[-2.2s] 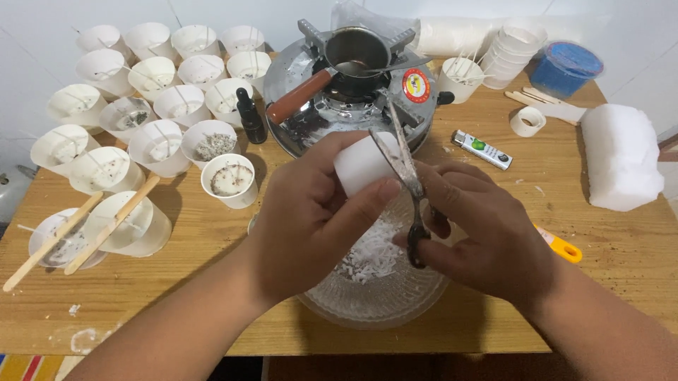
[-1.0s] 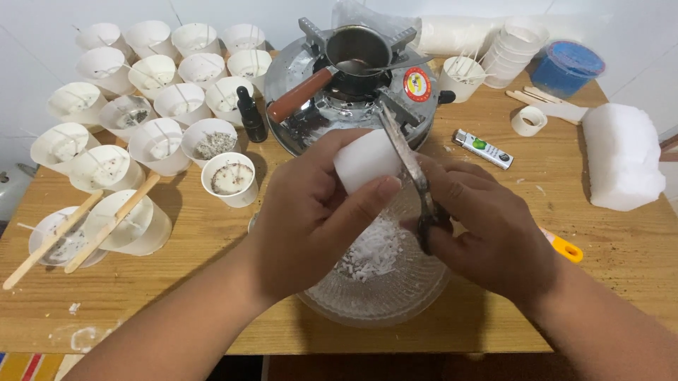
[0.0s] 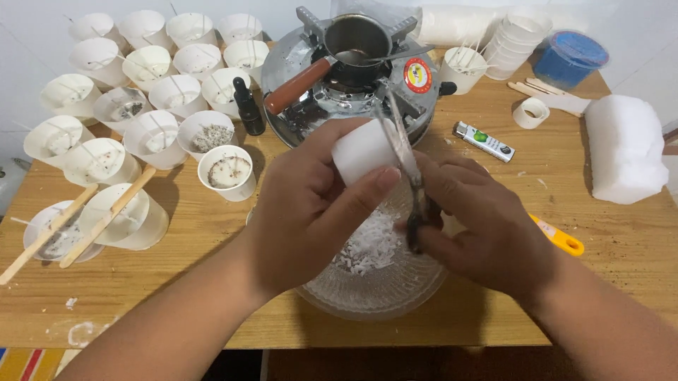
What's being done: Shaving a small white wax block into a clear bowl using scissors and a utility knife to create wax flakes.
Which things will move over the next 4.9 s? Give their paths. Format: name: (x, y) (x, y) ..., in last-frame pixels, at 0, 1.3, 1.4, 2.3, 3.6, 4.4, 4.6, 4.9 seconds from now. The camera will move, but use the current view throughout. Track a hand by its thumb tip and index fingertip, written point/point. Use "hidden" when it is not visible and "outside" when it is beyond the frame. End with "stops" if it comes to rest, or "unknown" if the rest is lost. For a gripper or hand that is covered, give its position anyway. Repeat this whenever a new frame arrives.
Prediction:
small white wax block: (363, 151) (364, 150) (364, 150) (369, 148) (362, 167) (360, 155) (367, 161) (370, 164)
metal scissors with dark handles: (413, 177) (418, 172) (416, 176) (438, 181) (454, 182) (410, 200) stops
left hand: (387, 174)/(390, 135) (385, 169)/(389, 137) (387, 172)/(393, 138) (391, 174)/(403, 144) (364, 186)/(367, 127) (368, 175)/(370, 121) (373, 181)/(375, 127) (376, 184)/(380, 135)
right hand: (399, 224)/(400, 152) (414, 211)/(408, 150) (400, 226)/(403, 150) (420, 215)/(412, 148) (439, 230)/(458, 215) (398, 246)/(384, 194) (398, 252)/(406, 219) (393, 257)/(418, 238)

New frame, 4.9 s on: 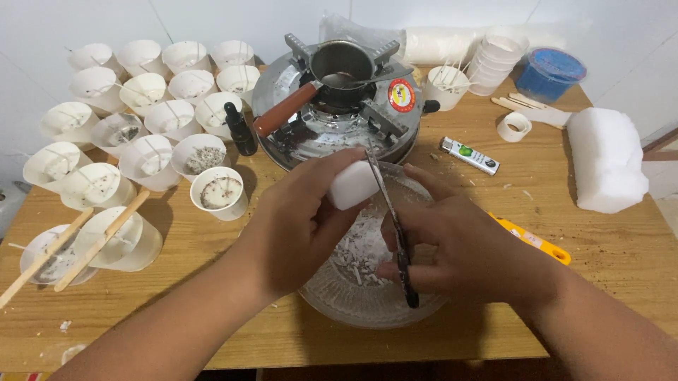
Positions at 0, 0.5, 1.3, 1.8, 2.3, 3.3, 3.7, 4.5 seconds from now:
left hand: (358, 203)/(361, 156) (355, 200)/(358, 155) (356, 202)/(355, 153) (355, 203)/(356, 153) (356, 203)/(355, 158) (357, 204)/(365, 165) (360, 205)/(367, 173) (360, 204)/(369, 182)
right hand: (379, 273)/(402, 254) (382, 263)/(407, 251) (402, 240)/(407, 243) (397, 238)/(409, 241) (396, 236)/(411, 246) (397, 235)/(416, 238) stops

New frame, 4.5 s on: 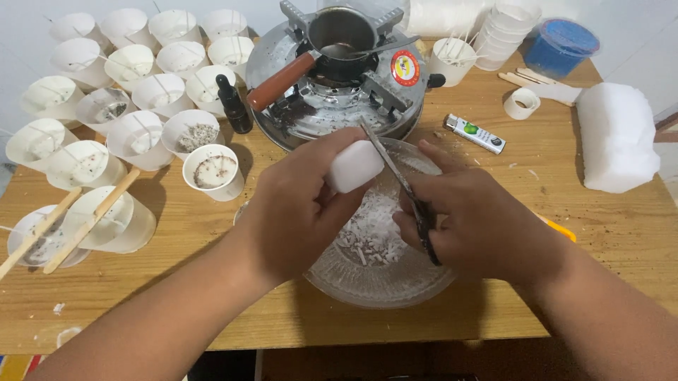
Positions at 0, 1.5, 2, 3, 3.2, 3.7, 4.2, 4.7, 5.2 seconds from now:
small white wax block: (355, 166) (356, 167) (357, 167) (357, 169) (368, 174) (360, 163) (362, 174) (359, 176) (356, 173)
left hand: (362, 181)/(371, 157) (364, 184)/(365, 139) (363, 187)/(362, 137) (374, 185)/(376, 154) (380, 212)/(391, 157) (365, 191)/(371, 149) (369, 193)/(367, 186) (370, 199)/(351, 198) (373, 196)/(340, 204)
right hand: (397, 216)/(423, 221) (394, 219)/(420, 219) (396, 214)/(418, 218) (389, 210)/(420, 217) (389, 215)/(410, 217) (386, 228)/(403, 210) (389, 247)/(405, 219) (382, 235)/(374, 200) (381, 237)/(408, 222)

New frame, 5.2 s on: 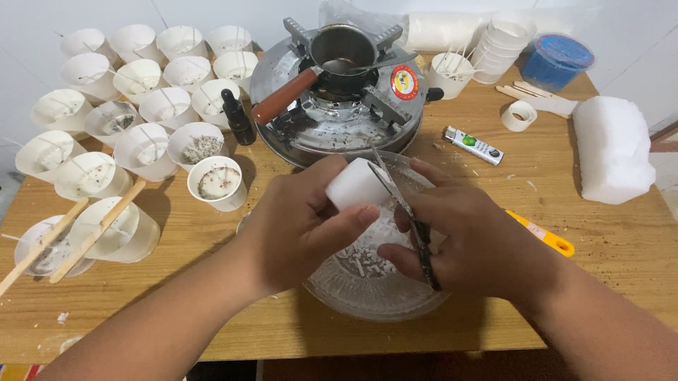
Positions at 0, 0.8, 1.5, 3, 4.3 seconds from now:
right hand: (382, 249)/(407, 234) (382, 248)/(411, 240) (382, 245)/(409, 237) (384, 248)/(407, 234) (386, 234)/(417, 238)

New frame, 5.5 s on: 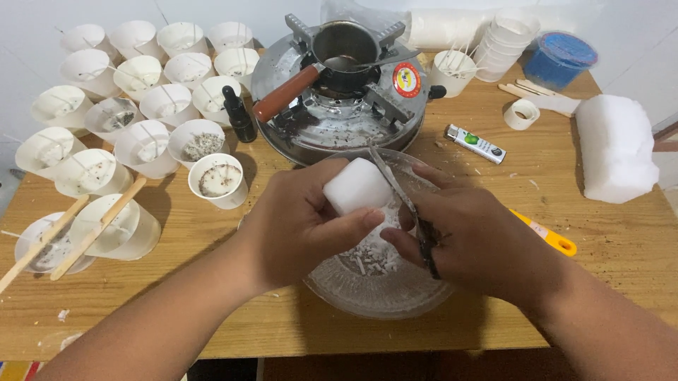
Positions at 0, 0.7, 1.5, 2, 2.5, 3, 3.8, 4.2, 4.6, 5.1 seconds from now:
small white wax block: (357, 187) (356, 189) (357, 190) (357, 191) (358, 193) (356, 194) (356, 188) (342, 181) (342, 190) (339, 188)
metal scissors with dark handles: (410, 208) (409, 212) (409, 214) (411, 213) (409, 209) (410, 210) (447, 199) (473, 182) (460, 180) (455, 193)
left hand: (378, 213)/(347, 215) (379, 214)/(346, 220) (376, 214)/(347, 220) (375, 218)/(345, 219) (375, 223)/(341, 223) (375, 223)/(339, 222) (372, 216)/(362, 204) (360, 205)/(363, 157) (346, 193)/(362, 170) (350, 216)/(348, 168)
right hand: (385, 233)/(411, 227) (385, 247)/(383, 206) (385, 251)/(376, 191) (384, 239)/(379, 198) (385, 230)/(420, 229) (386, 228)/(381, 192) (394, 236)/(398, 206) (406, 220)/(411, 193) (414, 212)/(431, 173) (416, 231)/(427, 191)

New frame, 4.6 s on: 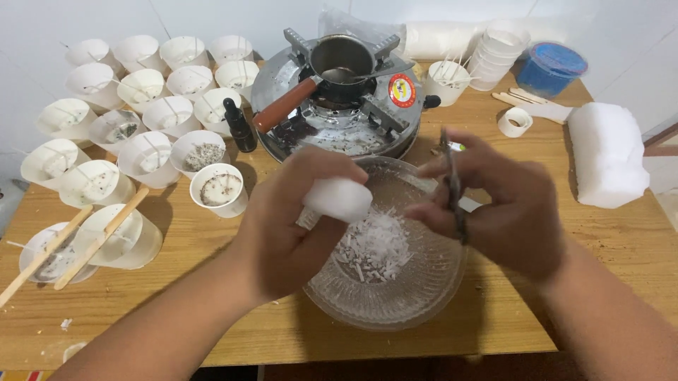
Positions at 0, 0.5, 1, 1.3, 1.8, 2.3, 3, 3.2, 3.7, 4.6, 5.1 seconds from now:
small white wax block: (339, 199) (336, 197) (346, 197) (352, 194) (360, 194) (362, 197) stops
metal scissors with dark handles: (453, 187) (448, 200) (403, 209) (407, 214) (412, 222) (408, 211) (409, 209) (410, 218) (411, 216) stops
left hand: (343, 202)/(357, 179) (347, 223)/(344, 177) (368, 224)/(349, 181) (360, 217)/(374, 179) (365, 212)/(358, 209) (373, 218)/(358, 230) (376, 223)/(353, 230) stops
right hand: (409, 219)/(425, 181) (411, 237)/(422, 199) (386, 237)/(385, 187) (381, 243)/(368, 191) (387, 247)/(393, 223) (394, 238)/(415, 232) (389, 237)/(414, 233) (390, 258)/(401, 234) (387, 242)/(411, 236) (385, 237)/(402, 232) (385, 240)/(411, 233)

